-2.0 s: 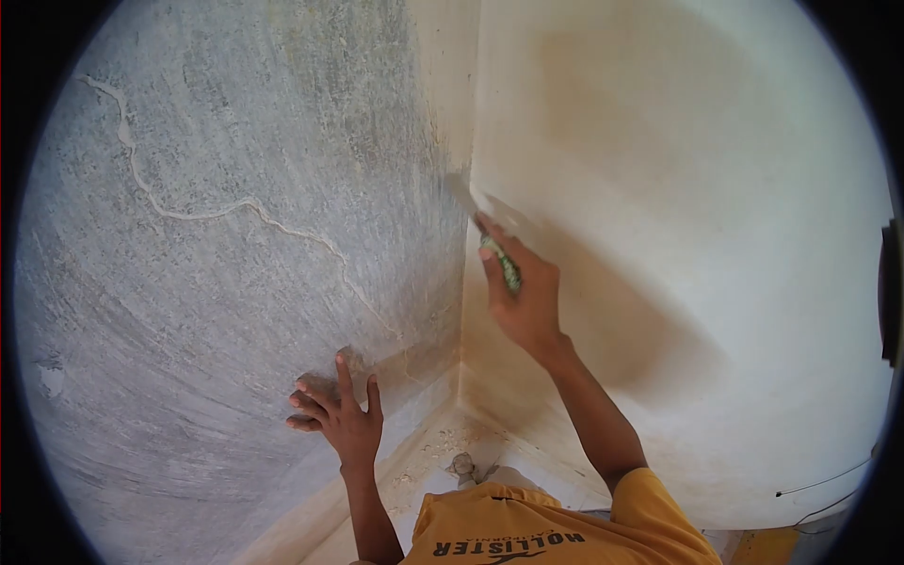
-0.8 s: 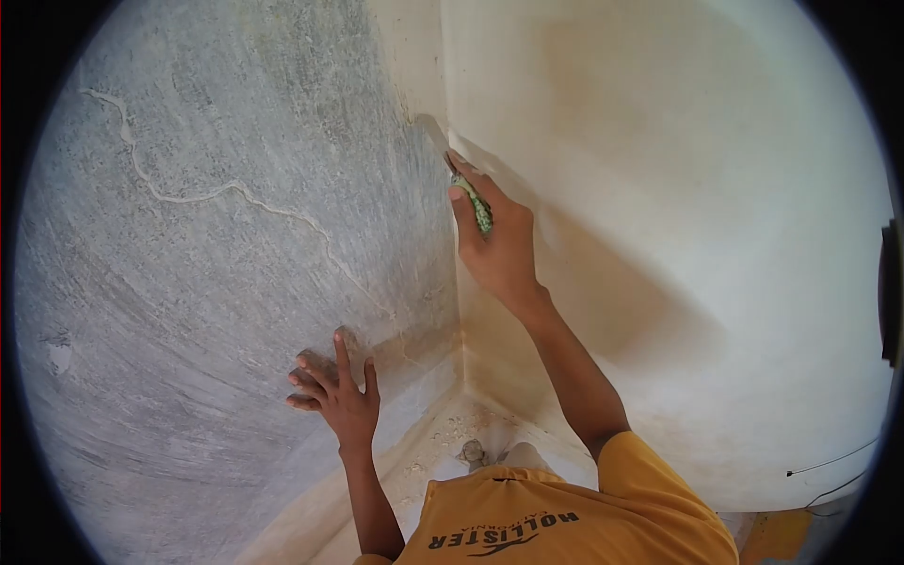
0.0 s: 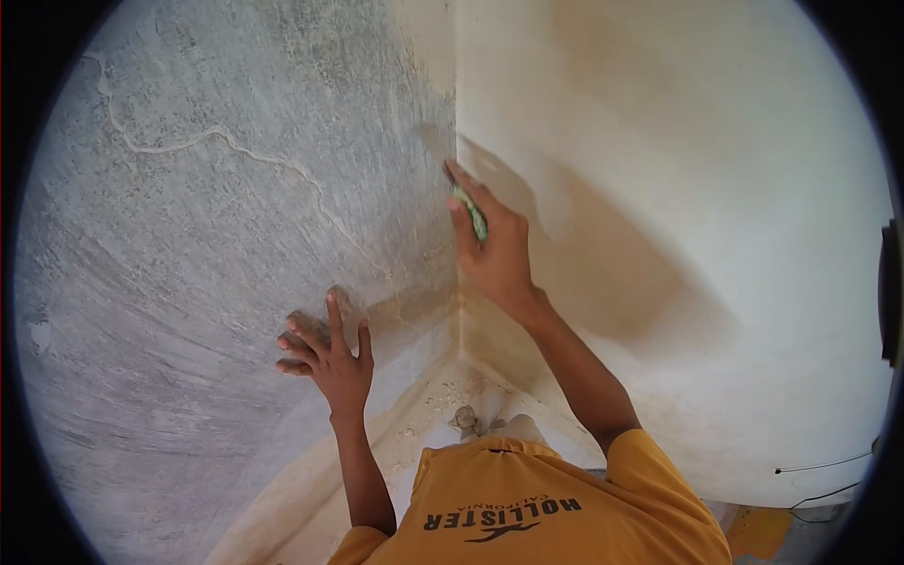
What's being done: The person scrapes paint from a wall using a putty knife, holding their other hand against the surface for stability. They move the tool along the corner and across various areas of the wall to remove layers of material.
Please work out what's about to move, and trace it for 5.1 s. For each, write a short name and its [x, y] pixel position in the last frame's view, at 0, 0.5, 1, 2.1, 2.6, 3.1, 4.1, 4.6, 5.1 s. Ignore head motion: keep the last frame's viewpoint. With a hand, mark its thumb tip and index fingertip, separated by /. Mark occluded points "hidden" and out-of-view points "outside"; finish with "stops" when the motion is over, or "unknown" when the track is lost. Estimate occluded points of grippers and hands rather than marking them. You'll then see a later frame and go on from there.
putty knife with green patterned handle: [453, 184] [476, 128] [472, 147] [467, 159] [477, 159] [469, 164] [470, 164] [473, 143] [477, 141]
right hand: [455, 201]/[457, 163] [475, 152]/[475, 119] [470, 169]/[473, 136] [467, 183]/[469, 149] [486, 173]/[471, 164] [478, 175]/[481, 143] [478, 180]/[488, 137] [483, 165]/[489, 122] [484, 162]/[494, 116]

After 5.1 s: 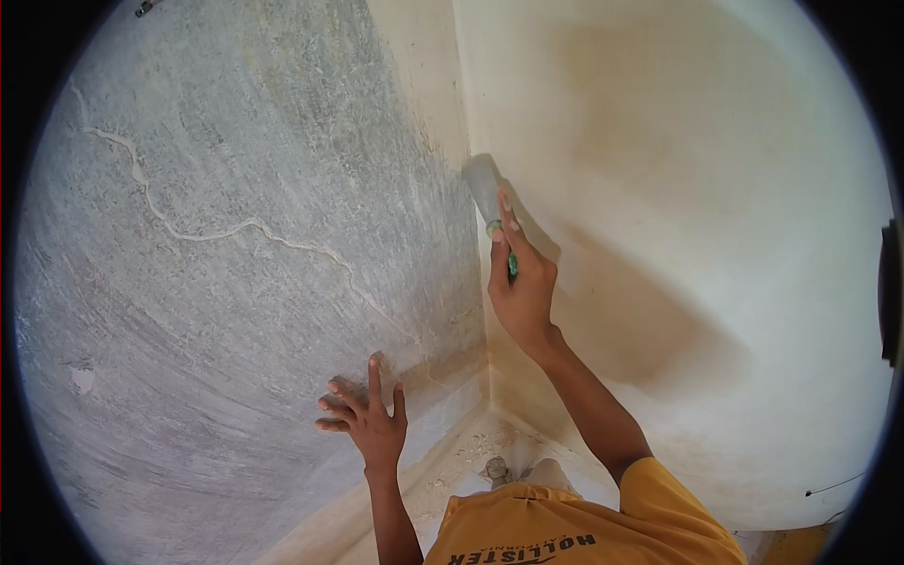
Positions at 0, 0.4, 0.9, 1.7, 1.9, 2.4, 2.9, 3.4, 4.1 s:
putty knife with green patterned handle: [493, 218] [489, 232] [493, 220] [490, 234] [488, 238] [493, 220] [492, 232] [494, 223] [488, 228]
right hand: [501, 237]/[506, 193] [499, 250]/[502, 207] [502, 238]/[505, 193] [498, 253]/[503, 210] [498, 256]/[500, 216] [503, 239]/[508, 196] [499, 249]/[506, 207] stops

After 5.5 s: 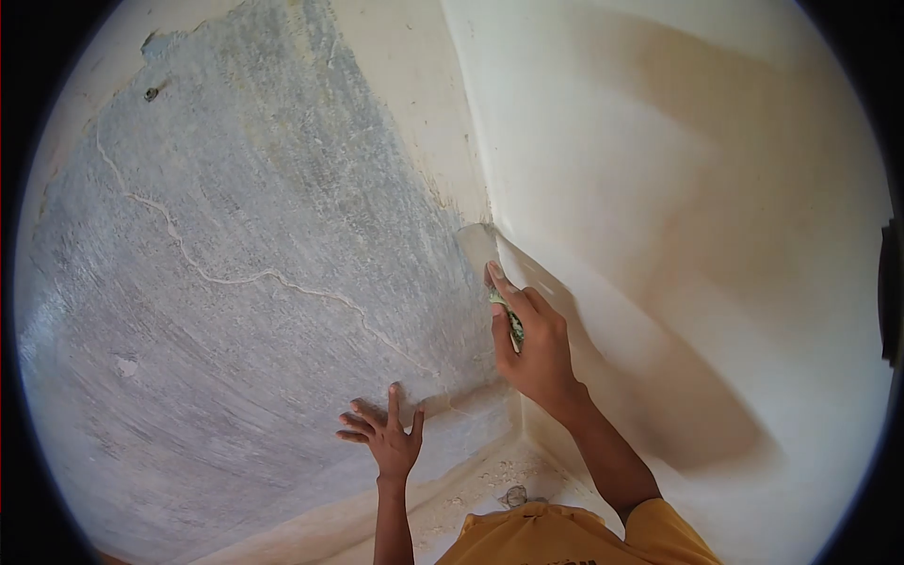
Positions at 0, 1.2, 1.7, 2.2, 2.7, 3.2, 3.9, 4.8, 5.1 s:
putty knife with green patterned handle: [493, 287] [497, 263] [502, 288] [506, 282] [505, 278] [512, 275] [505, 287] [490, 285] [481, 259]
right hand: [501, 312]/[496, 265] [497, 284]/[503, 240] [501, 307]/[508, 270] [504, 304]/[508, 266] [505, 302]/[507, 270] [509, 292]/[511, 258] [506, 302]/[507, 269] [494, 305]/[492, 265] [484, 283]/[483, 239]

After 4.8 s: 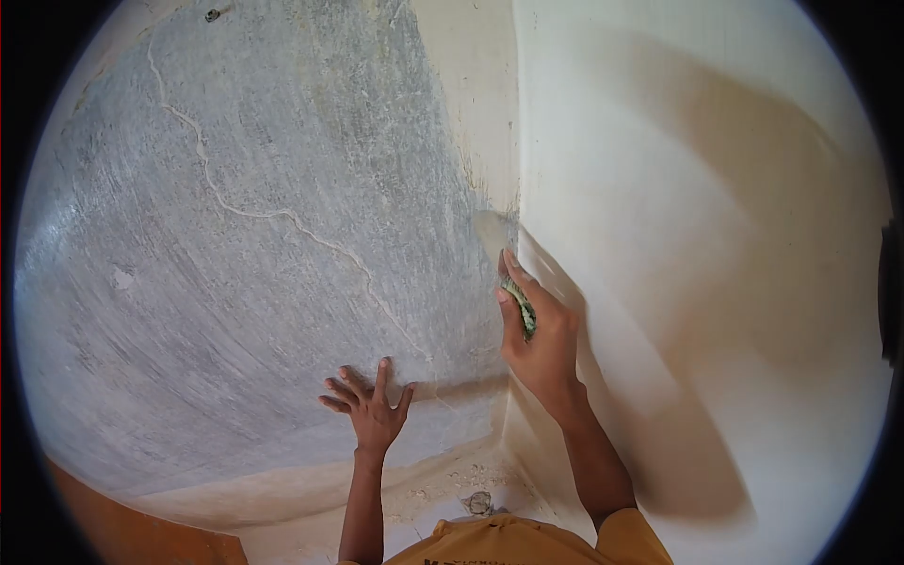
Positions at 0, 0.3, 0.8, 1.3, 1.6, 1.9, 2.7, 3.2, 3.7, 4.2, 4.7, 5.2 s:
putty knife with green patterned handle: [504, 275] [501, 245] [499, 268] [503, 259] [503, 256] [498, 258] [490, 264] [490, 274] [488, 475] [502, 469] [353, 537] [280, 547]
right hand: [504, 297]/[511, 256] [500, 271]/[508, 226] [498, 283]/[504, 240] [503, 283]/[508, 241] [503, 281]/[508, 238] [498, 281]/[504, 236] [489, 281]/[496, 235] [489, 296]/[498, 249] [485, 484]/[485, 471] [502, 470]/[499, 467] [350, 538]/[351, 535] [277, 548]/[281, 547]

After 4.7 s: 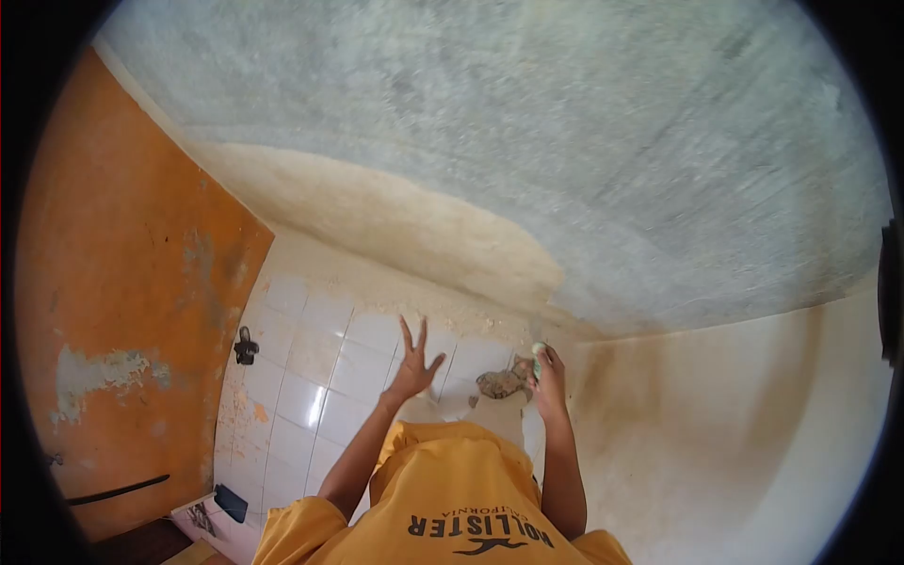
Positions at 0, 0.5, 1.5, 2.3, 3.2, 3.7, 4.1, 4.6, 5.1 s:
putty knife with green patterned handle: [538, 349] [448, 308] [455, 278] [426, 208] [425, 207] [428, 208] [433, 214] [434, 213] [446, 223]
left hand: [444, 356]/[423, 316] [352, 364]/[337, 348] [311, 258]/[308, 232] [342, 179]/[334, 136] [367, 200]/[355, 152] [368, 205]/[359, 157] stops
right hand: [539, 349]/[533, 344] [449, 308]/[442, 307] [464, 272]/[457, 271] [428, 209]/[420, 209] [428, 216]/[420, 217] [428, 213]/[420, 217] [433, 217]/[425, 220] [437, 214]/[426, 219] [451, 221]/[442, 223]

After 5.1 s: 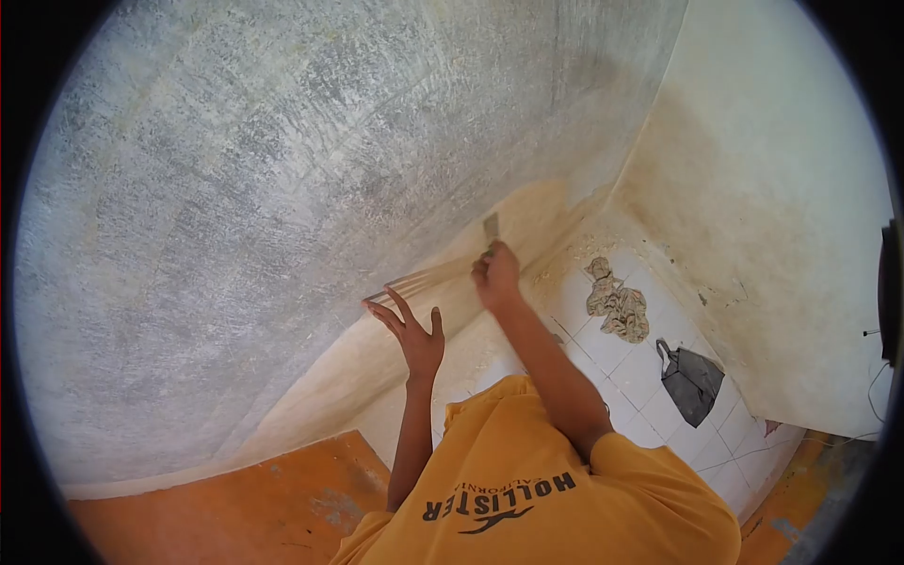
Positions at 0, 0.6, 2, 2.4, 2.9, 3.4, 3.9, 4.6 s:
putty knife with green patterned handle: [493, 243] [501, 230] [518, 219] [526, 217] stops
right hand: [494, 238]/[492, 246] [503, 232]/[501, 237] [522, 220]/[512, 226] [528, 215]/[517, 218] [521, 217]/[510, 215] [523, 215]/[518, 223] stops

